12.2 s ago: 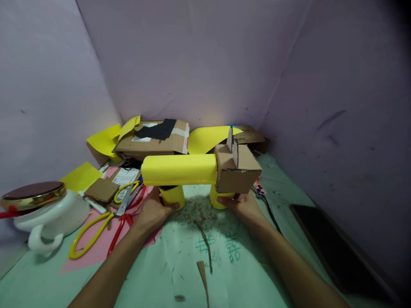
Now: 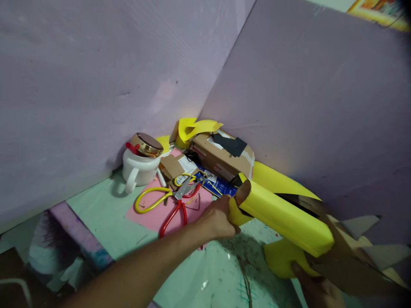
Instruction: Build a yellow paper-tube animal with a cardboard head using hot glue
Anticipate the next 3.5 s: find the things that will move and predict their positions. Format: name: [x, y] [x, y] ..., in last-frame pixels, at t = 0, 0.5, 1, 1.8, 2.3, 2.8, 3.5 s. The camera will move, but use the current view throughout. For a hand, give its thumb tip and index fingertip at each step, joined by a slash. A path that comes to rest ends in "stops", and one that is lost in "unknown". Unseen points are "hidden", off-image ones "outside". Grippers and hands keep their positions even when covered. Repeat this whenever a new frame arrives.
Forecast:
yellow tube animal body with cardboard head: hidden [313, 230] [313, 230] [313, 230] [313, 230] [314, 231] [314, 218]
left hand: [237, 232]/[239, 206] [228, 228]/[228, 191] [227, 198]/[220, 185] [227, 186]/[217, 175] [226, 192]/[218, 183] [227, 225]/[234, 201] [238, 225]/[232, 200]

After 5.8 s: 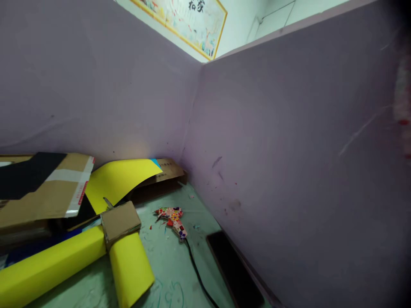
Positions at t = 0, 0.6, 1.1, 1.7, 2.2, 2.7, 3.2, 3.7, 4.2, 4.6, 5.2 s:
floral hot glue gun: [173, 218] [173, 218] [171, 218] [170, 219] [134, 283] outside outside [123, 306] [130, 289] [132, 285] [132, 287]

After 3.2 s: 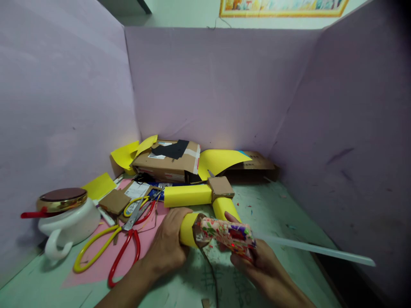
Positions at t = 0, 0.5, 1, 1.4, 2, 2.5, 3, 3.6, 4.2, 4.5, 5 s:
short yellow paper tube: [191, 230] [193, 232] [193, 228] [191, 229] [187, 225] [184, 220] [181, 218] [180, 216] [183, 219] [185, 220] [186, 221]
floral hot glue gun: [229, 235] [231, 231] [233, 227] [234, 227] [234, 228] [233, 229] [231, 231] [231, 237] [227, 240] stops
left hand: [187, 240]/[195, 218] [189, 240]/[196, 218] [187, 238]/[194, 215] [187, 236]/[191, 214] [183, 232]/[187, 209] [178, 228]/[182, 206] [174, 227]/[180, 204] [174, 225]/[177, 202] [176, 228]/[181, 205] [179, 231]/[184, 207] [179, 231]/[186, 208]
right hand: [230, 252]/[216, 242] [229, 246]/[218, 236] [230, 241]/[222, 236] [230, 240]/[228, 244] [231, 241]/[227, 240] [231, 244]/[228, 243] [229, 245]/[222, 239] [228, 251]/[222, 249] [228, 257]/[219, 248] [225, 259]/[213, 250] [226, 261]/[212, 247]

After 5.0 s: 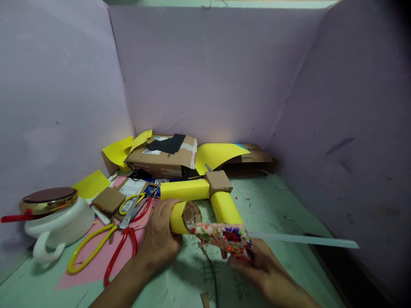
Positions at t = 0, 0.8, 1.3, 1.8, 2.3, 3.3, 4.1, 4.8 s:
short yellow paper tube: [183, 217] [186, 225] [188, 227] [188, 228] [176, 214] [183, 222] [189, 227] [182, 218]
floral hot glue gun: [225, 237] [225, 235] [228, 232] [233, 226] [272, 188] [248, 187] stops
left hand: [176, 228]/[183, 204] [177, 231]/[187, 209] [181, 232]/[188, 210] [181, 232]/[188, 210] [184, 229]/[178, 205] [189, 243]/[187, 210] [192, 250]/[195, 217] [191, 238]/[186, 212]
right hand: [224, 257]/[210, 243] [226, 255]/[220, 255] [227, 249]/[223, 252] [230, 241]/[226, 243] [263, 198]/[267, 199] [247, 199]/[254, 189] [248, 210]/[254, 199] [242, 205]/[245, 199]

